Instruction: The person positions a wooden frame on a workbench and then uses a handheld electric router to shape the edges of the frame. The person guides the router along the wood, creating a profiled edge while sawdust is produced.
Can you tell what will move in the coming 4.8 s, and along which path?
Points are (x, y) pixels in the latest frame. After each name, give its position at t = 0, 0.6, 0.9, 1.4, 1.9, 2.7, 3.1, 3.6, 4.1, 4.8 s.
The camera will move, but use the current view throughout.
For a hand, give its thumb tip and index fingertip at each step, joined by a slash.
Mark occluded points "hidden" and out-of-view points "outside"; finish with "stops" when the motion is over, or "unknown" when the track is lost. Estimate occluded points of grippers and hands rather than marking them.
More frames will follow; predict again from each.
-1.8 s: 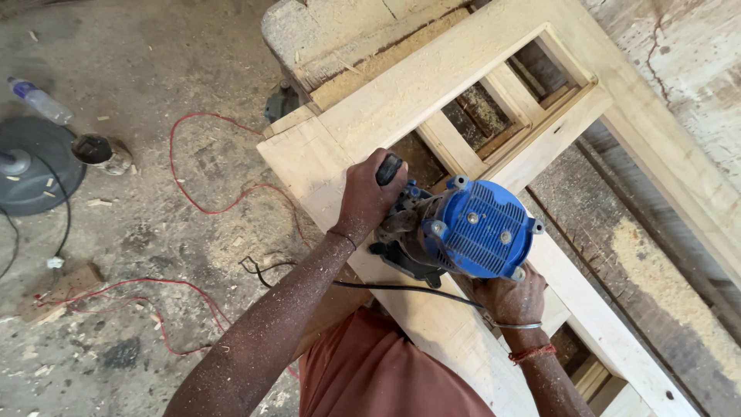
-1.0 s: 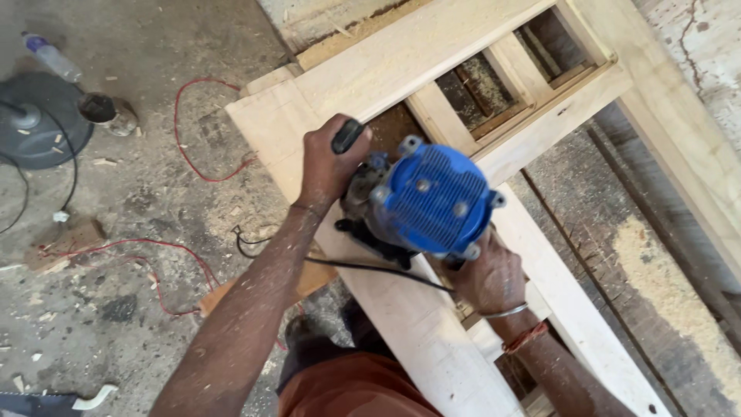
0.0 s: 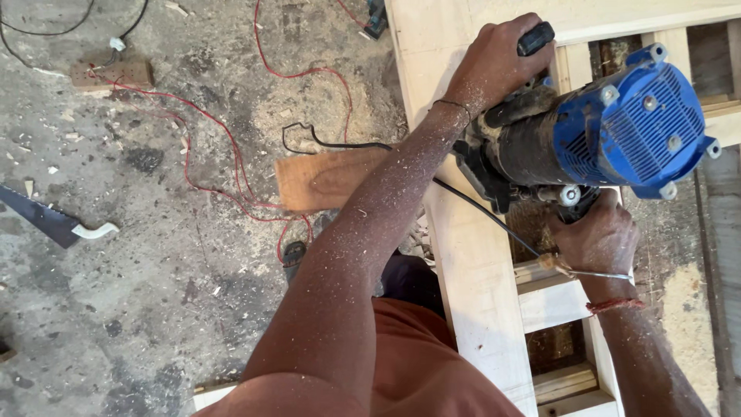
blue and black electric router: (579, 139) (582, 152) (578, 166) (576, 173) (567, 166) (553, 156) (549, 143) (544, 132) (545, 123) (545, 109)
left hand: (551, 46)/(542, 36) (552, 54)/(544, 44) (550, 67)/(540, 53) (554, 72)/(544, 59) (548, 66)/(538, 62) (539, 55)/(524, 54) (534, 47)/(522, 45) (534, 35)/(519, 36) (535, 26)/(521, 26) (535, 12)/(519, 15)
right hand: (554, 213)/(594, 199) (555, 221)/(593, 201) (554, 230)/(579, 221) (546, 241)/(571, 236) (536, 239)/(564, 231) (522, 228)/(553, 227) (518, 221)/(550, 219) (516, 213)/(549, 208) (519, 207)/(550, 203) (518, 200)/(552, 191)

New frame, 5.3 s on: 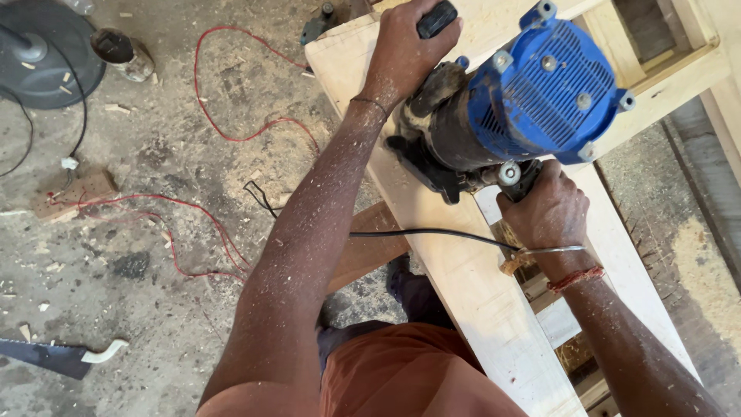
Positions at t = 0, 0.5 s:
left hand: (459, 22)/(445, 18) (452, 12)/outside
right hand: (504, 196)/(541, 180) (501, 181)/(536, 168)

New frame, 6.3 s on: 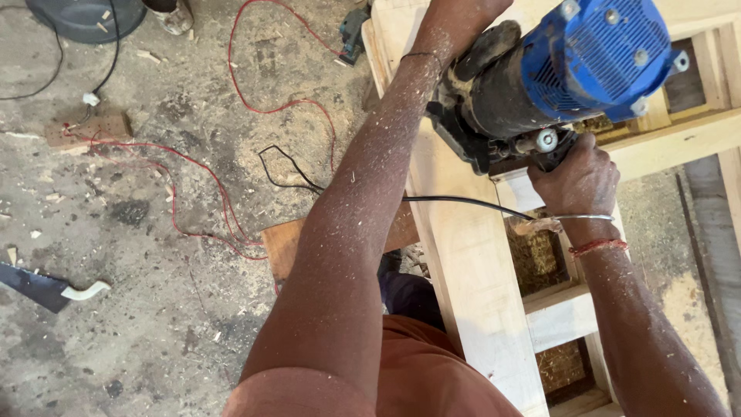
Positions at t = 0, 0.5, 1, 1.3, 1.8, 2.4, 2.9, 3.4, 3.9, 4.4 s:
blue and black electric router: (551, 72) (561, 103) (563, 137) (565, 149) (558, 146) (567, 140) (573, 137) (551, 143) (532, 134) (518, 153)
left hand: outside (525, 22)/(508, 16) (543, 49)/(527, 49) (551, 57)/(531, 46) (537, 56)/(520, 25) (536, 57)/(519, 41) (520, 63)/(503, 56) (510, 72)/(498, 74) (490, 61)/(471, 66) (472, 78)/(455, 78)
right hand: (533, 167)/(575, 152) (542, 199)/(581, 185) (548, 221)/(587, 212) (548, 224)/(592, 221) (570, 212)/(599, 204) (582, 204)/(608, 193) (560, 207)/(589, 186) (547, 219)/(579, 192) (541, 209)/(571, 183) (535, 231)/(574, 209)

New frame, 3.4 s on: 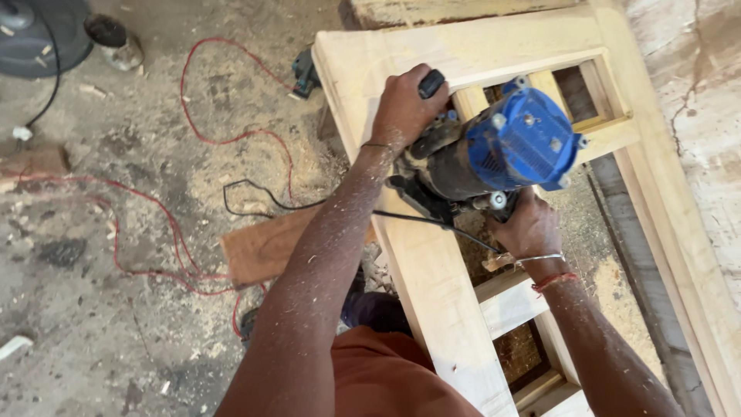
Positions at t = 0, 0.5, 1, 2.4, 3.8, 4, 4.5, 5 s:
blue and black electric router: (486, 146) (470, 138) (459, 154) outside hidden hidden hidden hidden
left hand: (446, 85)/(436, 88) (428, 74)/(413, 80) (414, 87)/(400, 89) outside unknown
right hand: (492, 216)/(515, 189) (486, 208)/(508, 183) (483, 225)/(512, 202) outside unknown

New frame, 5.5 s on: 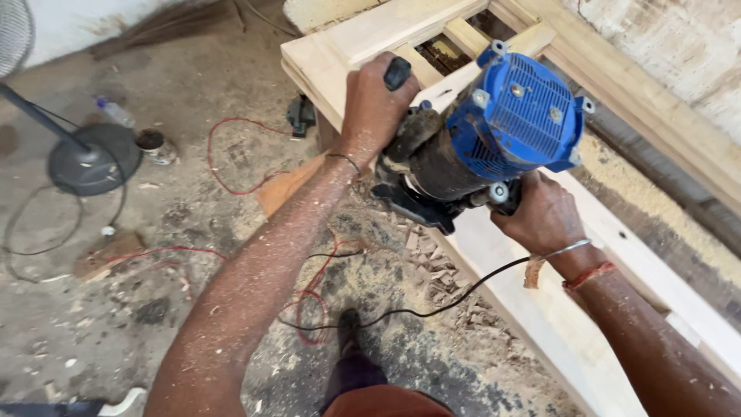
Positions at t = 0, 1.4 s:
blue and black electric router: (480, 133) (525, 163)
left hand: (413, 77)/(405, 82) (478, 152)/(472, 156)
right hand: (499, 214)/(521, 178) (558, 195)/(561, 182)

